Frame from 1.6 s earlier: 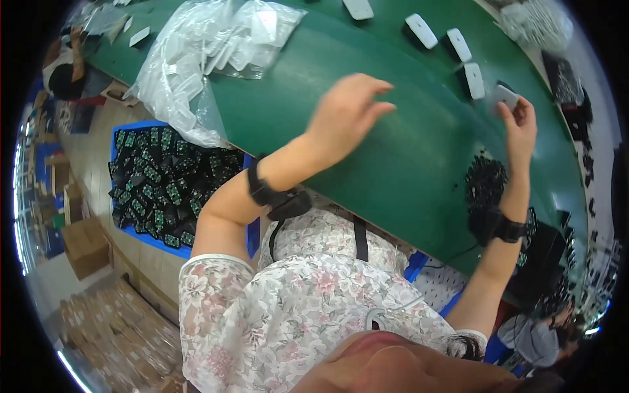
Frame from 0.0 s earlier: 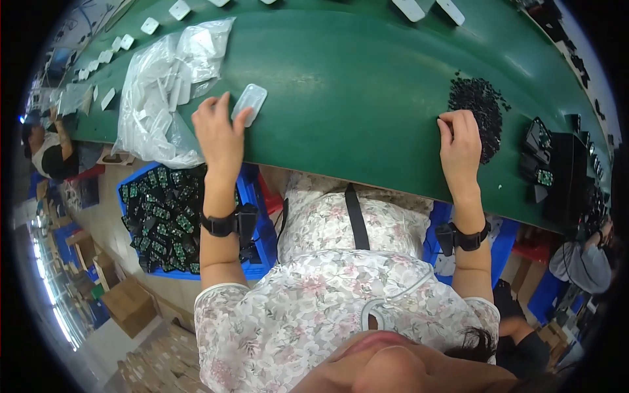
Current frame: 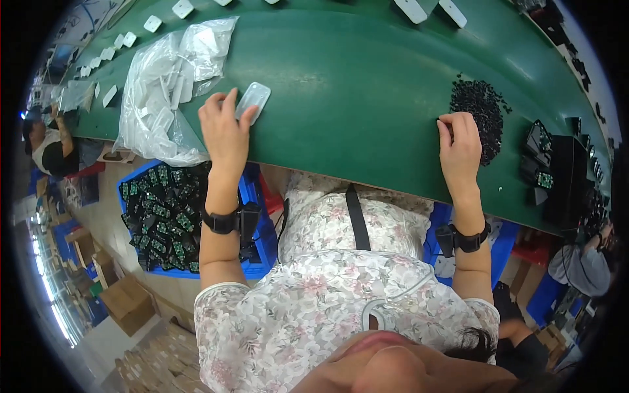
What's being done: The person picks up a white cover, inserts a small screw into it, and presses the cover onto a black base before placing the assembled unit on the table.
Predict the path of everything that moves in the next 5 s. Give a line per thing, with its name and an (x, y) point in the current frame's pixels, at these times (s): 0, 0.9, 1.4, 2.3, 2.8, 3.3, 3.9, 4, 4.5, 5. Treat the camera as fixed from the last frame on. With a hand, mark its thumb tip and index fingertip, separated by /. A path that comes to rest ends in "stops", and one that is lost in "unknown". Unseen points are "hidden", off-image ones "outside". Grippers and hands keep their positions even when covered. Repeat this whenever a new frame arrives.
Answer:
white plastic cover: (253, 102) (381, 96) (395, 87) (395, 83) (400, 88) (325, 77) (327, 74) (330, 76) (355, 101) hidden
black base housing: (539, 138) (539, 138) (539, 138) (539, 138) (539, 138) (538, 135) (499, 68) (444, 89) (399, 141) (360, 114)
small black screw: (437, 120) (389, 91) (403, 84) (394, 88) (395, 85) (324, 74) (329, 74) (332, 75) (358, 102) hidden
left hand: (245, 104)/(225, 89) (372, 95)/(384, 82) (391, 94)/(402, 84) (387, 91)/(391, 89) (375, 77)/(379, 78) (326, 55)/(319, 48) (321, 84)/(321, 56) (316, 85)/(317, 59) (336, 113)/(347, 85) (325, 116)/(349, 89)
right hand: (444, 121)/(448, 118) (399, 92)/(400, 78) (415, 85)/(418, 82) (412, 91)/(424, 78) (418, 93)/(426, 79) (527, 123)/(533, 122) (501, 78)/(504, 60) (453, 99)/(449, 79) (395, 160)/(413, 142) (377, 128)/(371, 100)

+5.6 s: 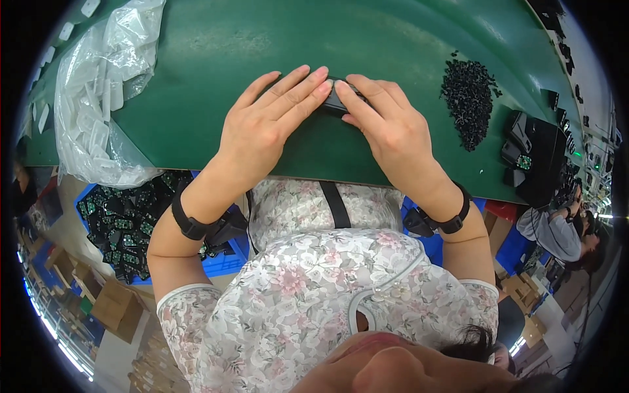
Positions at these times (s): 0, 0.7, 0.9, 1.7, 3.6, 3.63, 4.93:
white plastic cover: hidden (438, 19) outside (478, 1) outside stops
black base housing: (332, 98) outside outside (472, 2) outside stops
left hand: (293, 110)/(327, 83) (361, 69)/(349, 37) (226, 62)/(216, 47) (93, 108)/(89, 108) (387, 68)/(385, 58) (387, 69)/(387, 58) (371, 56)/(368, 58)
right hand: (355, 116)/(345, 86) (439, 21)/outside (475, 2)/outside (490, 1)/outside (403, 62)/(402, 60) (403, 63)/(402, 61) (388, 63)/(405, 53)

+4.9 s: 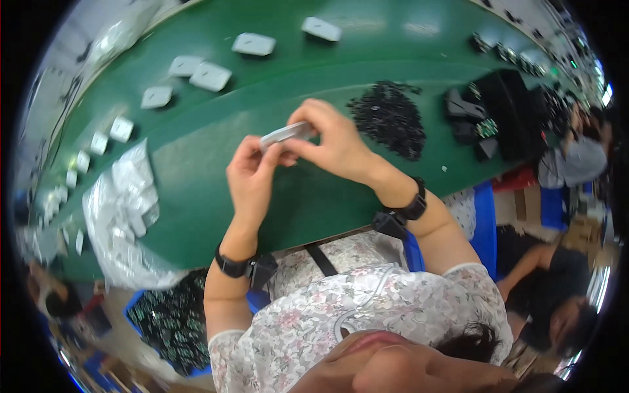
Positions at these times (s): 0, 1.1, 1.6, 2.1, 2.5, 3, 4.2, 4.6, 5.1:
white plastic cover: (286, 136) (234, 152) (264, 163) (268, 161) (271, 159) (275, 156) (372, 32) (341, 34) (341, 34)
black base housing: (462, 105) (453, 91) (304, 175) (255, 178) (262, 173) (257, 152) (370, 39) (337, 44) (337, 44)
white plastic cover: hidden hidden hidden hidden hidden hidden hidden (135, 224) (284, 150)
small black screw: hidden (235, 152) (266, 163) hidden hidden hidden hidden hidden hidden
left hand: (276, 143)/(277, 146) (247, 157)/(222, 140) (254, 177)/(253, 152) (240, 194)/(250, 166) (256, 190)/(256, 162) (267, 171)/(262, 161) (128, 221)/(123, 221) (126, 237)/(120, 229) (272, 146)/(281, 136)
right hand: (290, 141)/(297, 125) (448, 95)/(453, 75) (330, 175)/(312, 155) (279, 175)/(256, 162) (283, 167)/(261, 151) (277, 159)/(264, 131) (360, 25)/(355, 21) (427, 66)/(431, 60) (398, 100)/(404, 98)

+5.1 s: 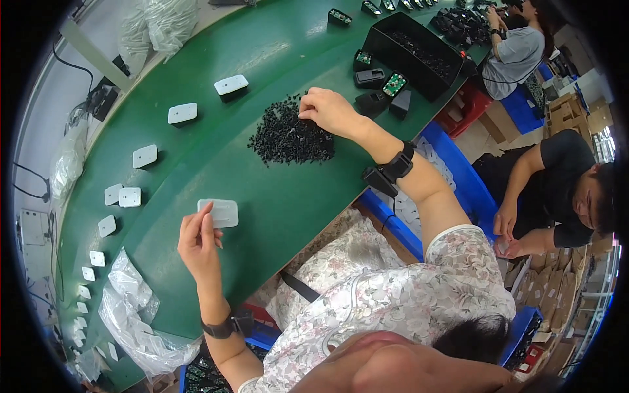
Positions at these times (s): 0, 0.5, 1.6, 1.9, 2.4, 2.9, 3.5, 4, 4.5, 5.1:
white plastic cover: (218, 213) (223, 196) (211, 195) (210, 195) (211, 195) (211, 205) (209, 196) (215, 198) (192, 229) (193, 224)
black base housing: (370, 78) (370, 78) (370, 78) (370, 78) (370, 78) (370, 78) (370, 78) (370, 78) (322, 120) (245, 199)
small black screw: hidden hidden (212, 201) (211, 199) (212, 206) (214, 208) (213, 204) (199, 218) (189, 229) (195, 223)
left hand: (206, 215)/(210, 203) (217, 198)/(214, 186) (211, 206)/(213, 200) (212, 206)/(211, 199) (208, 212)/(201, 194) (211, 213)/(208, 198) (210, 208)/(211, 206) (212, 207)/(214, 204) (173, 218)/(176, 216) (195, 235)/(176, 222)
right hand: (302, 114)/(307, 109) (225, 170)/(240, 162) (220, 198)/(223, 193) (218, 196)/(222, 193) (217, 199)/(221, 201) (219, 200)/(220, 196) (219, 201)/(223, 196) (221, 201)/(222, 188) (333, 87)/(328, 73) (270, 185)/(256, 171)

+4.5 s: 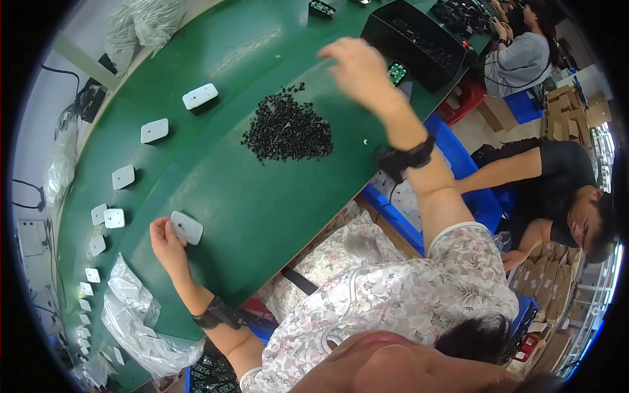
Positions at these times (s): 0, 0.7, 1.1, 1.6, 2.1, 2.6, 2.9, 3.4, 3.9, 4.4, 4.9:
white plastic cover: (187, 228) (188, 223) (205, 228) (196, 229) (185, 229) (154, 225) (211, 84) (195, 92) stops
black base housing: (321, 111) (241, 199) (196, 227) (199, 237) (182, 216) (183, 186) (186, 156) (198, 100) stops
white plastic cover: hidden hidden hidden hidden hidden hidden hidden hidden (163, 273) (198, 229) (195, 218)
left hand: (166, 217)/(169, 214) (190, 233)/(170, 222) (200, 242)/(179, 222) (201, 253)/(196, 228) (205, 225)/(189, 214) (206, 209)/(205, 195) (165, 293)/(161, 291) (149, 307)/(143, 316) (167, 284)/(149, 270) (190, 228)/(176, 222) (189, 231)/(188, 230)
right hand: (331, 73)/(326, 59) (266, 181)/(251, 167) (217, 217)/(197, 208) (219, 226)/(199, 222) (196, 212)/(182, 191) (196, 163)/(181, 137) (239, 49)/(238, 43) (254, 26)/(254, 25) (288, 85)/(284, 79) (311, 79)/(309, 72) (311, 69)/(309, 67)

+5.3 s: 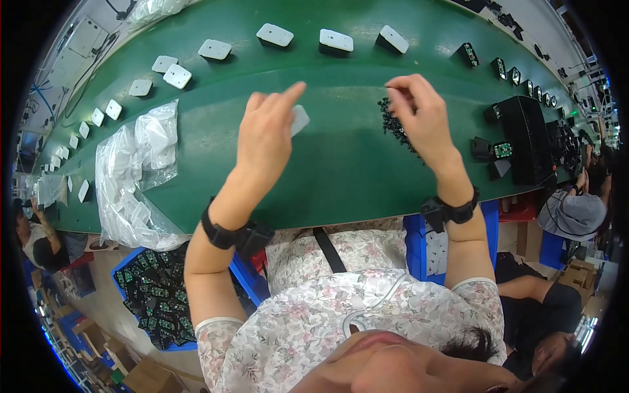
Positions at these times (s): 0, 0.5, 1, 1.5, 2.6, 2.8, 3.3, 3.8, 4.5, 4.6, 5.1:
white plastic cover: (298, 120) (335, 121) (330, 118) (336, 113) (291, 129) (276, 137) (286, 125) (279, 137) (299, 133) (303, 132) (325, 116)
black base housing: (468, 55) (468, 55) (468, 55) (468, 55) (468, 55) (467, 54) (360, 149) (295, 136) (296, 135) (295, 121) (318, 94)
small black screw: (387, 89) (342, 106) (333, 117) (331, 121) (287, 124) (273, 132) hidden hidden hidden hidden hidden
left hand: (288, 115)/(298, 95) (323, 121)/(327, 113) (322, 122)/(319, 106) (327, 125)/(326, 122) (272, 107)/(277, 106) (265, 110)/(267, 114) (296, 141)/(279, 113) (272, 148)/(277, 115) (280, 151)/(289, 122) (286, 137)/(283, 112) (316, 129)/(318, 122)
right hand: (396, 91)/(397, 87) (351, 106)/(351, 103) (344, 124)/(347, 121) (337, 122)/(343, 123) (404, 55)/(419, 43) (452, 48)/(466, 42) (367, 156)/(363, 127) (321, 141)/(304, 117) (317, 134)/(298, 114) (311, 118)/(301, 96) (324, 115)/(322, 89)

